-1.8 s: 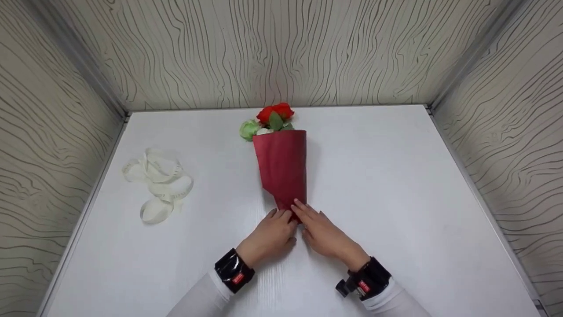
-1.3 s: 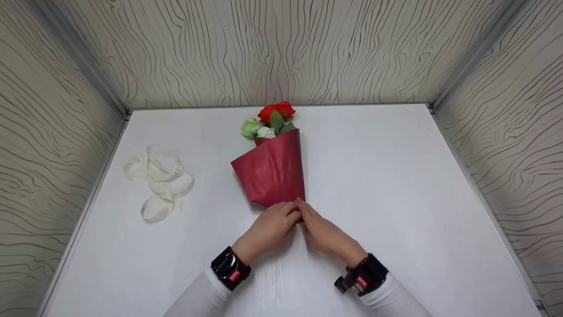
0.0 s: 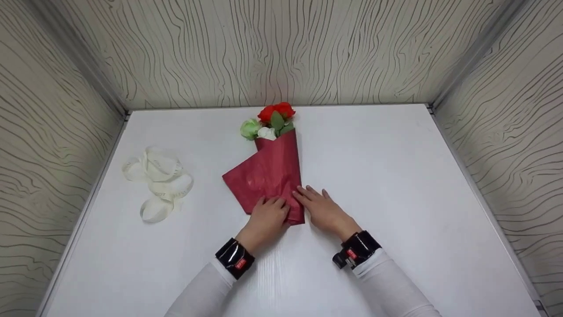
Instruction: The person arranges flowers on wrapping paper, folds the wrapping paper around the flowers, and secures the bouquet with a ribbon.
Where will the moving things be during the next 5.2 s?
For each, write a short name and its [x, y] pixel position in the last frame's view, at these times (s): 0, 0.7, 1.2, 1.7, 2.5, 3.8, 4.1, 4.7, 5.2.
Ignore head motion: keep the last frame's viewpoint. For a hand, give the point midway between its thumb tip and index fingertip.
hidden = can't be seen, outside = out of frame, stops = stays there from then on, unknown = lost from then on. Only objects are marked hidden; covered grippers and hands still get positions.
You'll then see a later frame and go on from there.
flower bouquet in red wrapping paper: [278, 165] [289, 173] [288, 174] [288, 174] [286, 174] [287, 174] [285, 180] stops
left hand: [296, 220] [289, 230] [293, 223] unknown
right hand: [310, 208] [306, 222] [305, 234] [307, 223] [314, 193] [310, 205] [309, 212] [313, 195] [315, 180]

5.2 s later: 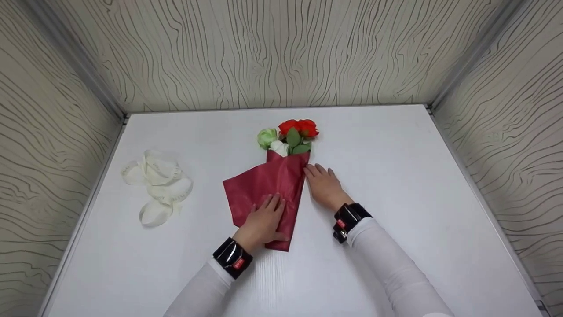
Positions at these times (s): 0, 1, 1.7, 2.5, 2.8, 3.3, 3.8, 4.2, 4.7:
flower bouquet in red wrapping paper: [283, 183] [283, 183] [283, 184] [283, 183] [278, 173] [275, 170] [277, 172] [277, 172] [282, 160]
right hand: [315, 182] [313, 179] [315, 170] [310, 204] [306, 196] [301, 221] [302, 237] [302, 235] [307, 222]

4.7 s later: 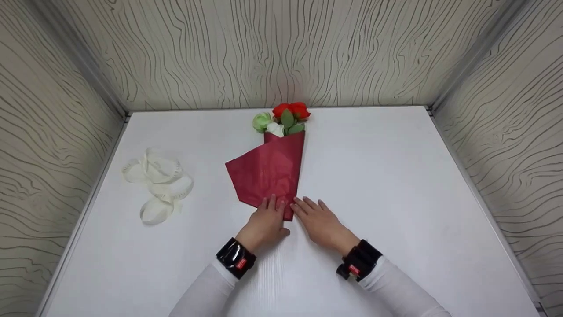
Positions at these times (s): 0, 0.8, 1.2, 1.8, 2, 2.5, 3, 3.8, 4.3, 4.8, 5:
flower bouquet in red wrapping paper: [281, 160] [282, 148] stops
cream ribbon: [161, 183] [161, 183] [161, 183] [161, 183] [161, 183] [161, 183] [162, 184] [184, 200] [205, 204] [212, 204] [219, 208]
left hand: [292, 223] [295, 205] [294, 204] [289, 199] [281, 201] [222, 187] [196, 201] [245, 189] [286, 212] [286, 213] [277, 214]
right hand: [306, 221] [309, 204] [312, 208] [313, 207] [313, 207] [313, 207] [313, 208] [313, 206] [293, 197] [296, 210] [310, 204]

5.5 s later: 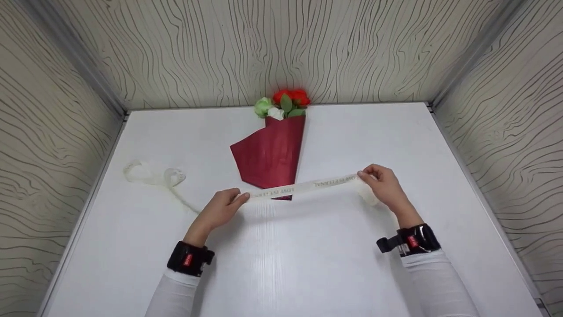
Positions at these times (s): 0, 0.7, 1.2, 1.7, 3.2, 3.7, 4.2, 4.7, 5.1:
cream ribbon: [251, 196] [268, 195] [272, 200] [272, 188] [282, 172] [279, 205] stops
left hand: [250, 208] [230, 206] [236, 207] [223, 204] [139, 188] [155, 211] [158, 213] [162, 206] [208, 187]
right hand: [366, 182] [409, 182] [367, 196] [393, 180] [450, 171] [424, 203] [418, 202] [412, 188] [358, 184]

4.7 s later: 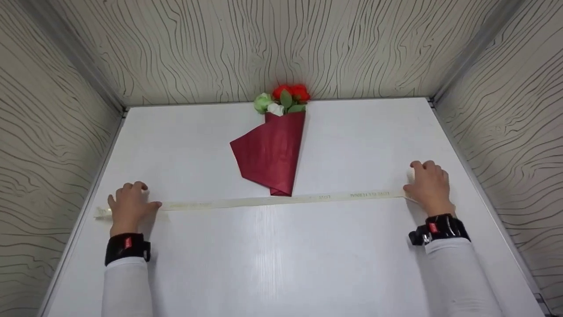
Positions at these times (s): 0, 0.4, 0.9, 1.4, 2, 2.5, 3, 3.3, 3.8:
left hand: [162, 203] [208, 183] [281, 186] [284, 194] [285, 193] [284, 193] [282, 193] [283, 189] [282, 186]
right hand: [413, 184] [358, 180] [316, 181] [304, 179] [299, 181] [293, 179] stops

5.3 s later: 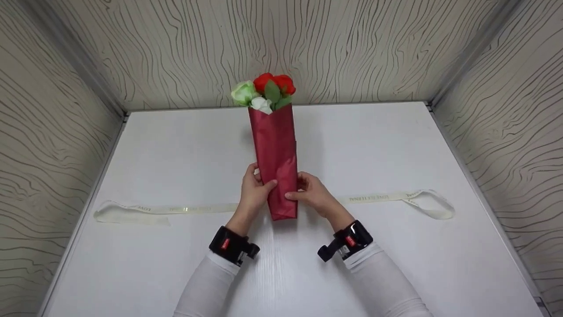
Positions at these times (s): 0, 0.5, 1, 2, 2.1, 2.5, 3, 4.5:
flower bouquet in red wrapping paper: [274, 146] [285, 154] [285, 179] [286, 184] [285, 183] [284, 171] stops
cream ribbon: [280, 204] [280, 204] [280, 204] [280, 204] [281, 203] [281, 188] stops
left hand: [277, 180] [285, 189] [286, 212] [296, 221] [296, 220] [294, 208] [294, 209] [201, 206]
right hand: [294, 193] [305, 181] [307, 203] [303, 218] [303, 216] [301, 204] [302, 205] [398, 200]

